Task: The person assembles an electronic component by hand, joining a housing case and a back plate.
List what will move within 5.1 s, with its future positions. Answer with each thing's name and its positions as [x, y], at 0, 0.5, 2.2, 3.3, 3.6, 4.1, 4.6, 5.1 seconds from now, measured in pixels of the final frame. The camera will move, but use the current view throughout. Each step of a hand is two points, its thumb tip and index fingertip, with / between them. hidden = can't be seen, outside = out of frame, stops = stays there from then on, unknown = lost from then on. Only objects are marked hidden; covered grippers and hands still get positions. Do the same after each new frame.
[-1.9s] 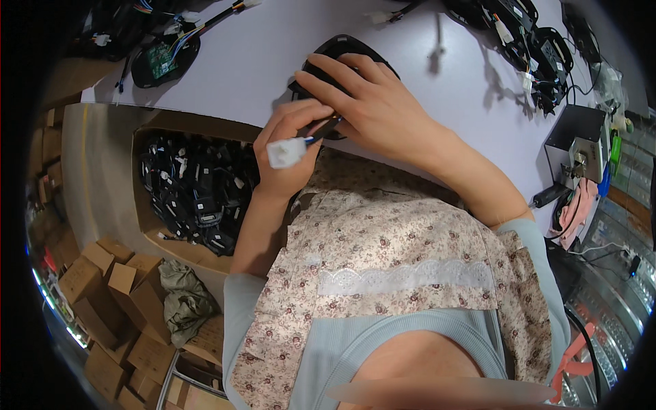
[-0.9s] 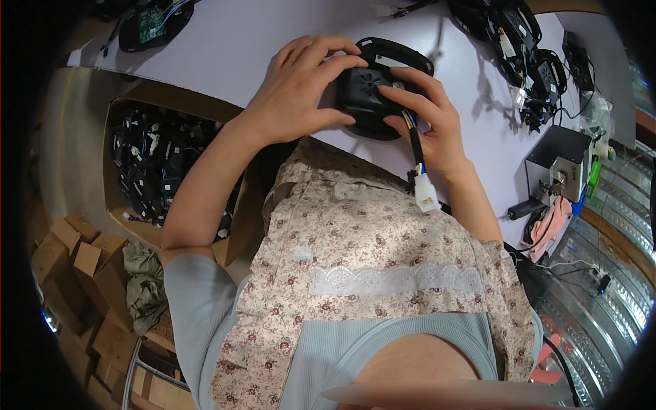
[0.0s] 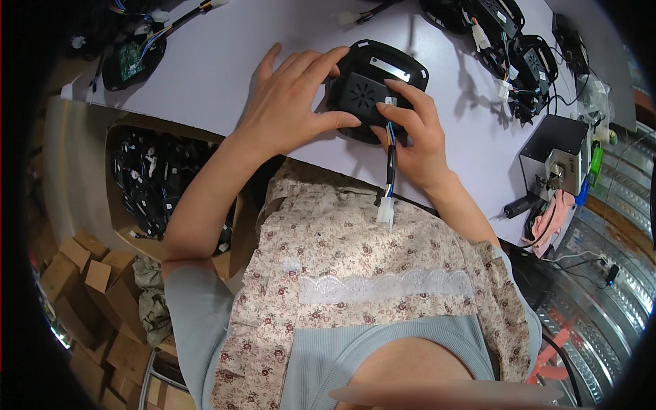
black wired housing case: [378, 90] [343, 96] outside hidden hidden hidden hidden hidden
black vented back plate: [369, 99] [340, 106] outside hidden hidden hidden hidden hidden
black wired housing case: [133, 59] [133, 59] [132, 61] [303, 53] [298, 56] [339, 103] [352, 110] [358, 120]
black vented back plate: hidden hidden hidden [410, 112] [398, 113] [405, 87] [414, 69] [382, 95]
left hand: [350, 127]/[344, 52] [347, 102]/[336, 64] [142, 51]/[113, 53] [282, 137]/[311, 123] [312, 133]/[324, 121] [293, 103]/[287, 98] [320, 134]/[310, 120] [325, 151]/[331, 144]
right hand: [377, 131]/[383, 107] [379, 131]/[379, 113] outside [449, 137]/[451, 110] [390, 126]/[418, 82] [387, 117]/[405, 76] [401, 95]/[413, 64] [397, 136]/[403, 95]

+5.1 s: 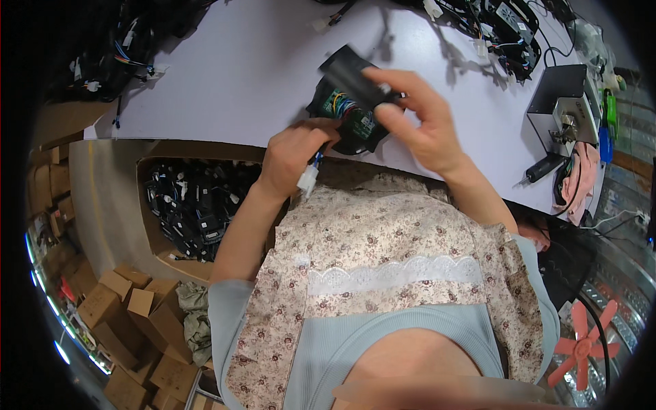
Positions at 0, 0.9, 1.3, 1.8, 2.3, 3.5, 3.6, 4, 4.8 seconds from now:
black wired housing case: [352, 111] [357, 108] [357, 107] [363, 108] [380, 111] [388, 111] [385, 104] stops
black vented back plate: [357, 79] [337, 98] [337, 101] [347, 111] [366, 115] [374, 118] [369, 113] [373, 104] [373, 110]
left hand: [329, 145]/[330, 137] [337, 140]/[321, 135] [347, 135]/[332, 125] [342, 145]/[334, 72] [354, 141]/[342, 83] [358, 141]/[356, 81] [361, 131]/[370, 79] [368, 118]/[376, 76] [361, 129]/[372, 86]
right hand: [380, 111]/[375, 74] [347, 135]/[350, 102] [348, 140]/[345, 106] [361, 135]/[351, 102] [378, 144]/[375, 108] [382, 150]/[380, 114] [384, 140]/[382, 106] [394, 124]/[392, 93] [391, 132]/[384, 106]

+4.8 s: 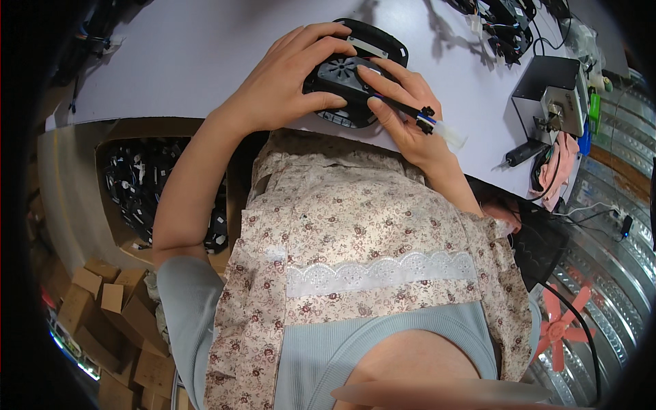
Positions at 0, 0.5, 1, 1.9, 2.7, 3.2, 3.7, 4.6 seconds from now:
black wired housing case: [359, 73] [357, 77] [340, 82] [389, 40] outside outside stops
black vented back plate: [350, 77] [351, 85] [337, 96] [387, 62] outside outside stops
left hand: [333, 99]/[350, 52] [332, 82]/[320, 27] [318, 102]/[297, 55] [343, 48]/[332, 10] outside outside [123, 20]/[117, 11] unknown
right hand: [368, 103]/[363, 73] [359, 118]/[356, 92] [405, 107]/[407, 71] [410, 74]/[424, 34] outside unknown

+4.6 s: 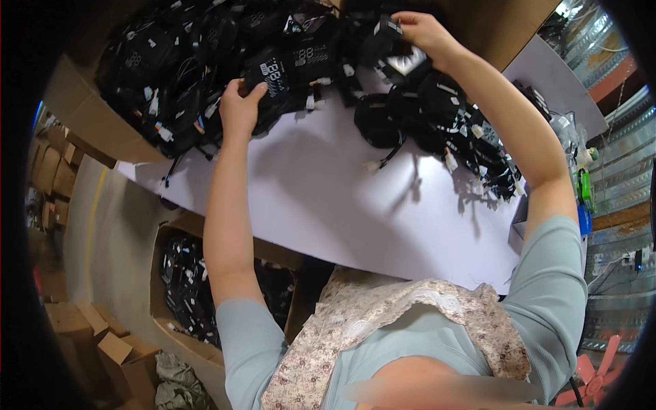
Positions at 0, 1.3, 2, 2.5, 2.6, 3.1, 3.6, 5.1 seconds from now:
black wired housing case: [266, 79] [342, 198] [343, 199] [340, 205] [340, 205] [348, 208] [351, 209] [462, 223]
black vented back plate: [382, 43] [401, 185] [332, 202] [330, 202] [331, 202] [341, 212] [345, 218] [464, 229]
black vented back plate: [406, 63] [427, 214] [427, 214] [427, 214] [427, 214] [427, 214] [427, 214] [422, 223]
left hand: [268, 83]/[256, 83] [329, 230]/[324, 221] [337, 229]/[332, 223] [333, 223]/[324, 220] [333, 223]/[325, 220] [336, 232]/[330, 186] [346, 234]/[330, 187] [434, 236]/[444, 203]
right hand: [397, 32]/[389, 27] [406, 204]/[404, 178] [341, 220]/[340, 194] [342, 224]/[334, 202] [344, 225]/[334, 204] [354, 227]/[346, 204] [363, 232]/[354, 209] [476, 234]/[488, 219]

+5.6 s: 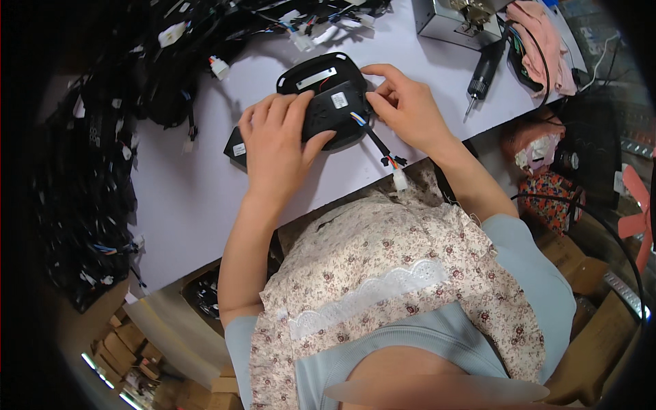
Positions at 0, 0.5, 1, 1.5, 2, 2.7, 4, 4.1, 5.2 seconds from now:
black wired housing case: [324, 101] [268, 105] [229, 105] stops
black vented back plate: [328, 111] [269, 112] [224, 113] stops
black wired housing case: hidden hidden hidden [93, 140] [93, 140] [92, 168] [194, 232] [195, 231] [210, 252]
black vented back plate: [242, 147] [242, 147] [242, 147] [242, 147] [242, 147] [250, 184] [277, 194] [277, 194] [227, 212]
left hand: [326, 136]/[307, 95] [271, 137]/[251, 104] [196, 137]/[175, 123] [131, 93]/[135, 78] [141, 151]/[148, 139] [84, 188]/[77, 185] [197, 247]/[192, 244] [195, 246]/[191, 241] [229, 244]/[222, 247]
right hand: [371, 98]/[366, 75] [327, 113]/[313, 98] [309, 102]/[294, 91] [299, 197]/[260, 193] [297, 197]/[257, 196] [295, 197]/[275, 192] [304, 178]/[262, 177] [300, 181]/[260, 178] [248, 232]/[199, 228]

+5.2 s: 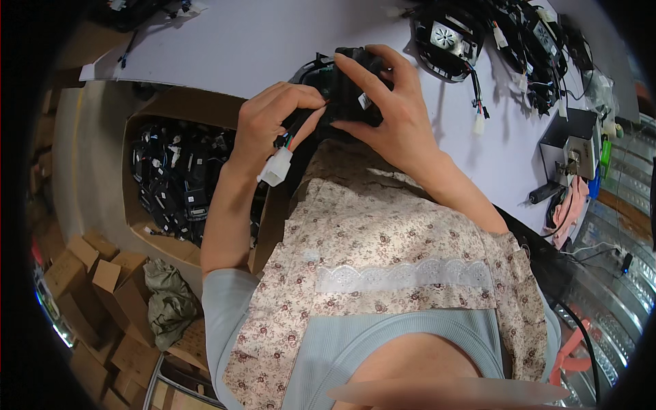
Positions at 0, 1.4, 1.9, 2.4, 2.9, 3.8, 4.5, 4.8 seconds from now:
black wired housing case: [333, 94] [346, 98] [364, 98] [377, 91] [380, 90] [343, 65] [504, 140] [499, 115]
black vented back plate: [358, 86] [341, 91] [364, 87] [377, 93] [384, 94] [317, 83] [487, 140] [483, 115]
left hand: [317, 110]/[317, 104] [331, 111]/[329, 99] [340, 114]/[336, 95] [351, 119]/[348, 97] [356, 121]/[355, 101] [292, 85]/[304, 64] [450, 139]/[458, 108] [430, 63]/[448, 31]
right hand: [345, 121]/[339, 64] [331, 123]/[319, 75] [363, 113]/[359, 75] [380, 124]/[372, 99] [383, 132]/[374, 106] [414, 156]/[431, 126] [506, 146]/[511, 131] [504, 123]/[515, 116]

